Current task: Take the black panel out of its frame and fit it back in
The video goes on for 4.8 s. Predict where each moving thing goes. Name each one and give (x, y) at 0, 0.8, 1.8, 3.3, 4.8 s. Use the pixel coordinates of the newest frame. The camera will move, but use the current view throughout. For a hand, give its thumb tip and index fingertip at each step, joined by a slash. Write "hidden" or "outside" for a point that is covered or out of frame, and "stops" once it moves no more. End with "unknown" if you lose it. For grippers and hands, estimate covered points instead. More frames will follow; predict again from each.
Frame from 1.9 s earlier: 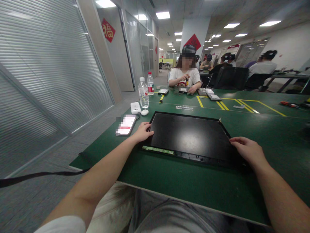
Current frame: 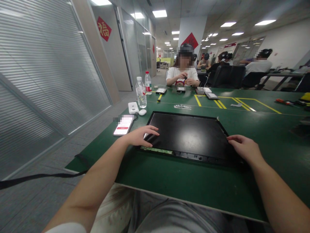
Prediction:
thin black panel: (187, 133) (187, 133) (187, 133) (186, 131) (187, 127)
left hand: (153, 147)/(159, 137) (153, 146)/(158, 137) (145, 131)/(151, 124) (151, 129)/(150, 120) (152, 125)/(151, 112)

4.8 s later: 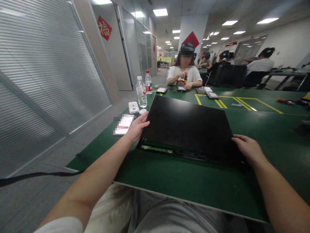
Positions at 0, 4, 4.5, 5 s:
thin black panel: (188, 126) (255, 128) (254, 126) (253, 124)
left hand: (152, 124)/(151, 112) (160, 136)/(158, 138) stops
right hand: (231, 138)/(231, 138) (258, 141)/(268, 140) unknown

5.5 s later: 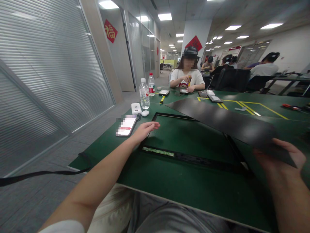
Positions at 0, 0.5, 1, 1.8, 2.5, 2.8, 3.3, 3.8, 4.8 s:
thin black panel: (220, 121) (208, 128) (197, 128) (182, 128) (186, 130) (187, 131) stops
left hand: (157, 124)/(159, 125) (147, 117)/(154, 116) (145, 118)/(149, 114) (142, 117)/(146, 108) (149, 123)/(153, 114) (151, 124)/(155, 115) (152, 126)/(155, 116) (153, 127)/(156, 118) (154, 127)/(157, 120)
right hand: (267, 141)/(276, 140) (259, 140)/(262, 139) (242, 144)/(241, 139) (233, 143)/(231, 136) (235, 142)/(235, 137) (235, 142)/(234, 138) (235, 142)/(235, 139) (234, 142)/(233, 139) (234, 144)/(232, 143)

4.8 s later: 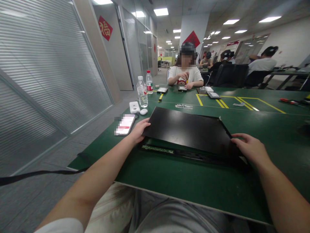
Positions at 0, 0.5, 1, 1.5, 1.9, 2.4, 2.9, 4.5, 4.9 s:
left hand: (152, 125)/(155, 118) (153, 125)/(155, 118) (153, 126)/(155, 118) (153, 126)/(155, 117) (153, 126)/(154, 118) (153, 126)/(154, 118) (154, 126)/(155, 118) (155, 131)/(152, 128) (155, 131)/(152, 127)

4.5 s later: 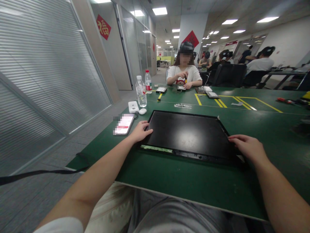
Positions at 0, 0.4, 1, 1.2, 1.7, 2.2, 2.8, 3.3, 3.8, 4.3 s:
left hand: (154, 131)/(151, 127) (154, 130)/(151, 127) (154, 130)/(152, 127) (155, 131)/(153, 127) (155, 140)/(155, 127) (151, 146)/(157, 131) (151, 144)/(158, 132) (154, 134)/(153, 125) (147, 129)/(150, 126) (146, 130)/(148, 124)

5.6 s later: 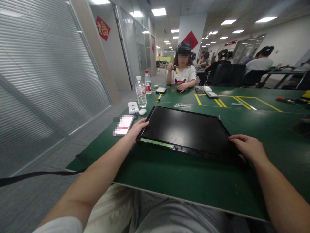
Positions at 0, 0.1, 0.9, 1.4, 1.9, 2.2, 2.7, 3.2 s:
thin black panel: (186, 129) (187, 130) (187, 130) (186, 130) (186, 129) (185, 128) (188, 124) (192, 122)
left hand: (150, 122)/(147, 118) (151, 123)/(146, 116) (155, 130)/(154, 121) (154, 129)/(153, 120) (154, 128)/(153, 120) (154, 126)/(154, 118) (155, 125)/(154, 113) (151, 122)/(151, 113)
right hand: (232, 139)/(229, 141) (232, 139)/(229, 140) (232, 139)/(229, 140) (232, 139)/(230, 140) (231, 139)/(229, 140) (231, 138)/(230, 139) (232, 136)/(231, 138) (244, 130)/(239, 131)

